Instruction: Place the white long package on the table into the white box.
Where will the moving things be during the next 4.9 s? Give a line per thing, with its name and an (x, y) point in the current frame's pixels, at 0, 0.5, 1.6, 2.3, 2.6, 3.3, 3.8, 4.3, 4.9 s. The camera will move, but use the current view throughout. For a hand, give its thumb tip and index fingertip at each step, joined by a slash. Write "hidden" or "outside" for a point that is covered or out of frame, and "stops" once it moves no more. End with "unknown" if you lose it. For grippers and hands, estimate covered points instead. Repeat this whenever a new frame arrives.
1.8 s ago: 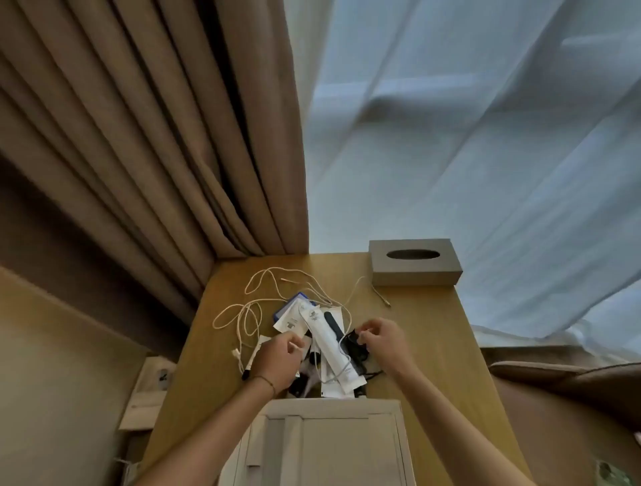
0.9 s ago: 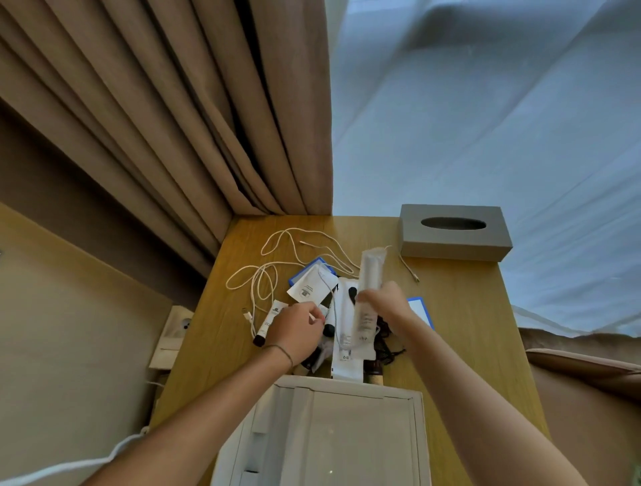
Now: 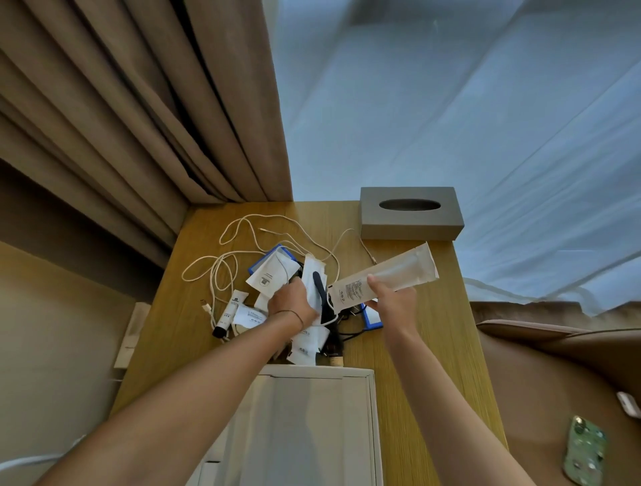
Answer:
long white packet: (384, 278) (384, 273) (288, 431) (295, 436) (293, 442) (288, 454) stops
long white packet: (312, 306) (287, 259) (80, 462) (163, 473) (233, 485) (298, 464) (286, 457) stops
long white packet: hidden (311, 290) (311, 290) (311, 290) (311, 290) (311, 290) (311, 290) (305, 299) (351, 270)
left hand: (320, 310)/(301, 291) (301, 266)/(289, 267) (160, 378)/(162, 370) (205, 420)/(209, 413) (254, 434)/(255, 423) (314, 442)/(293, 440) (297, 423)/(295, 429) (240, 351)/(249, 349) (233, 305)/(243, 305)
right hand: (369, 277)/(379, 274) (366, 273)/(380, 266) (273, 441)/(273, 428) (277, 443)/(291, 443) (293, 411)/(301, 435) (315, 407)/(309, 415) (309, 319)/(294, 321) (314, 298)/(294, 286) (332, 269)/(330, 267)

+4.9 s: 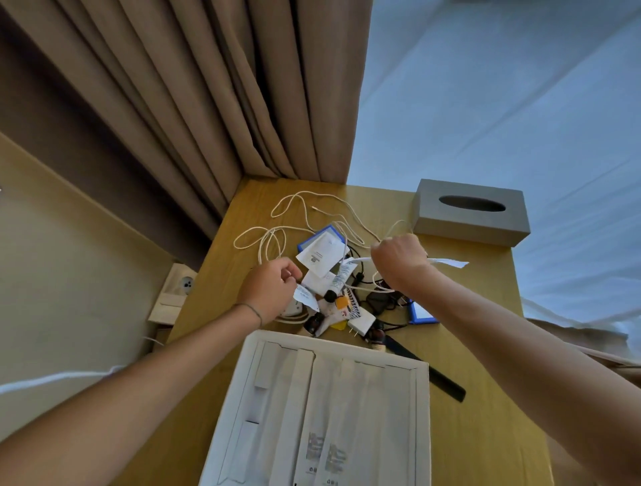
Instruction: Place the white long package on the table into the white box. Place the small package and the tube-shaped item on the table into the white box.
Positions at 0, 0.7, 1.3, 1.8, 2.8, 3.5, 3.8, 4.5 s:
long white packet: (406, 262) (403, 261) (393, 335) (358, 436) (361, 445) (352, 452) stops
small white sachet: (322, 253) (330, 246) (308, 234) (280, 280) (292, 395) (320, 444) (323, 458) (323, 456)
left hand: (290, 277)/(301, 278) (331, 263)/(312, 232) (309, 239)/(297, 229) (275, 269)/(278, 261) (294, 387)/(293, 358) (317, 438)/(325, 419) (317, 445)/(325, 426) (312, 373)/(326, 360)
right hand: (390, 257)/(387, 254) (391, 247)/(392, 240) (392, 328)/(388, 319) (364, 399)/(365, 433) (369, 418)/(367, 412) (373, 404)/(373, 432) (369, 406)/(369, 430) (347, 317)/(342, 313)

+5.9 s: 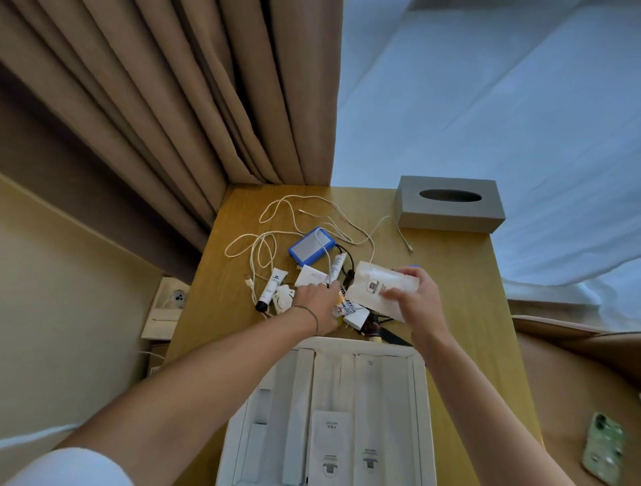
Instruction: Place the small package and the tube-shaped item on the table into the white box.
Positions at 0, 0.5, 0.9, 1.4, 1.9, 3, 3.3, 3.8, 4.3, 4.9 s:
small white sachet: (381, 291) (392, 315) (382, 373) (375, 445) (374, 450) stops
pink packet with striped edge: (342, 308) (337, 296) (314, 288) (284, 341) (295, 411) (333, 406) stops
small white cube charger: (357, 316) (357, 316) (357, 316) (357, 316) (357, 316) (357, 316) (357, 316) (350, 316) (345, 303) (353, 303)
left hand: (336, 314)/(333, 290) (337, 298)/(338, 269) (314, 269)/(316, 263) (293, 331)/(262, 290) (299, 403)/(292, 373) (342, 379)/(349, 373) (307, 333)/(318, 327) (294, 299)/(301, 296) (315, 288)/(307, 267) (329, 284)/(316, 266)
right hand: (380, 293)/(392, 272) (398, 325)/(410, 288) (388, 359)/(381, 351) (371, 426)/(364, 399) (349, 421)/(356, 413) (394, 335)/(380, 332) (371, 313)/(353, 302) (353, 321)/(339, 302) (340, 296)/(343, 293) (350, 298)/(351, 292)

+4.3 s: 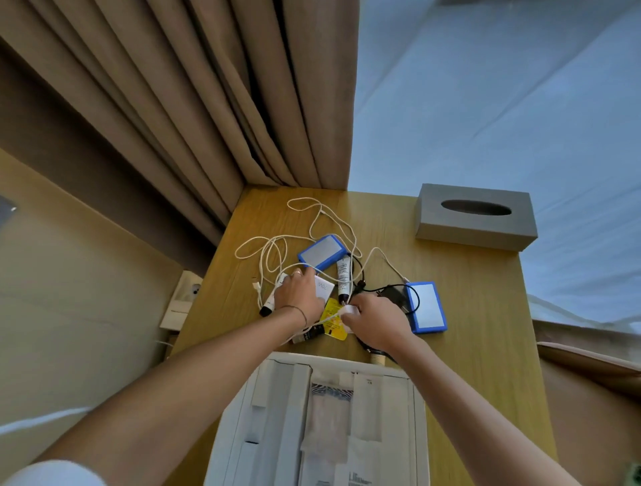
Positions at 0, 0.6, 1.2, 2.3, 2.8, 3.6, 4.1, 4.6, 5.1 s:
small white cube charger: (349, 317) (355, 319) (293, 407) outside stops
larger white charger: (322, 288) (326, 284) (262, 327) (273, 419) (269, 446) (264, 441) stops
white rounded plug-in device: (291, 310) (291, 310) (291, 310) (291, 310) (291, 310) (291, 310) (286, 301) (302, 298) (322, 350)
left hand: (319, 297)/(313, 275) (334, 295)/(321, 275) (277, 338)/(269, 304) (271, 441)/(288, 391) (266, 455)/(286, 413) (245, 326)/(258, 320) (231, 318)/(244, 316) (255, 303)/(264, 298) (272, 305)/(273, 282)
right hand: (343, 310)/(347, 306) (351, 314)/(354, 307) (280, 429)/(284, 403) (287, 456)/(285, 432) (305, 445)/(295, 431) (302, 317)/(291, 310) (282, 314)/(290, 286) (292, 303)/(302, 279) (301, 359)/(312, 328)

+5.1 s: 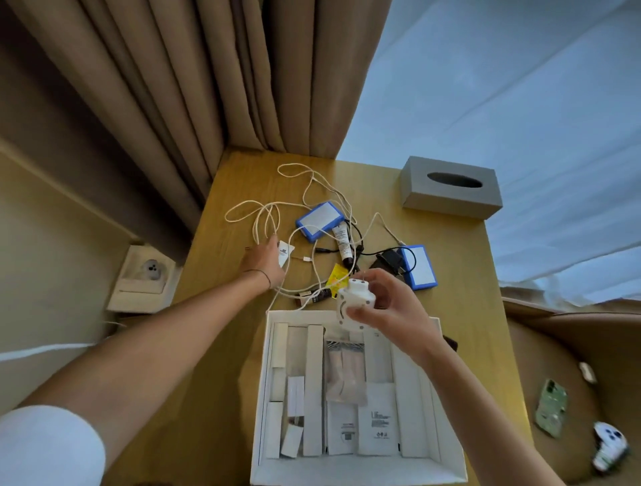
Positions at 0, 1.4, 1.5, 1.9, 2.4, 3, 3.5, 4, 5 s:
white rounded plug-in device: (356, 304) (378, 362) stops
white tube with black cap: (283, 255) (341, 411) (338, 411) (334, 417) stops
white tube with black cap: (344, 243) (344, 243) (344, 243) (344, 243) (342, 238) (330, 248) (374, 262) (374, 338) (353, 413)
yellow sachet: (338, 279) (338, 279) (338, 279) (338, 279) (338, 279) (338, 279) (344, 284) (340, 277) (338, 356)
left hand: (278, 270)/(276, 247) (354, 404)/(348, 385) (351, 403)/(344, 388) (354, 370)/(354, 360) (327, 291)/(332, 289) (317, 282)/(322, 283) (330, 270)/(333, 270) (343, 270)/(339, 267) (333, 349)/(340, 340)
right hand: (346, 311)/(351, 282) (387, 361)/(377, 339) (388, 360)/(377, 340) (382, 323)/(367, 313) (359, 260)/(350, 256) (348, 249)/(346, 249) (390, 276)/(377, 266) (383, 346)/(382, 339) (351, 407)/(369, 420)

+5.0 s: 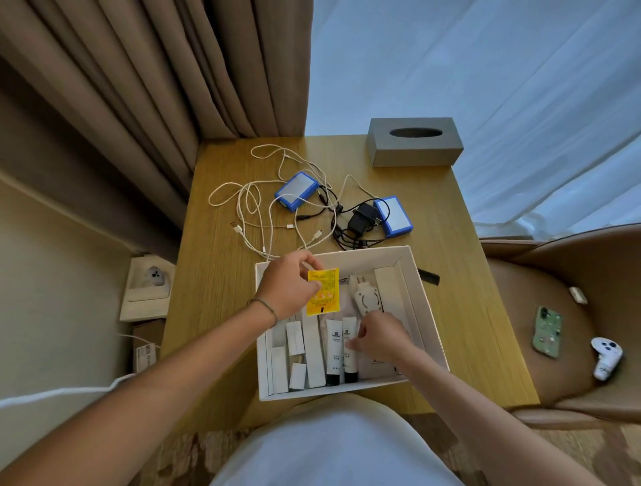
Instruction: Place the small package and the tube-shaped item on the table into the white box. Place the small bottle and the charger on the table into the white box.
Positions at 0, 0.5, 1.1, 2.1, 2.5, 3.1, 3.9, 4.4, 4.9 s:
yellow sachet: (322, 291) (337, 298) stops
small brown bottle: hidden hidden hidden (308, 251) (299, 222) (302, 223) (356, 328) (371, 353) (378, 365)
small brown bottle: (367, 246) (367, 246) (367, 246) (367, 246) (364, 247) (360, 222) (386, 346) (388, 355) (391, 361)
left hand: (317, 285)/(320, 274) (329, 294)/(336, 284) (327, 241)/(330, 240) (302, 252)/(298, 252) (294, 231)/(289, 223) (311, 223)/(304, 217) (364, 318)/(354, 306) (378, 347)/(359, 346) (392, 330)/(368, 347)
right hand: (345, 340)/(362, 346) (365, 322)/(363, 327) (355, 231)/(352, 235) (376, 239)/(381, 246) (354, 250)/(373, 247) (354, 214)/(367, 222) (383, 330)/(371, 318) (388, 321)/(384, 318) (388, 288)/(379, 279)

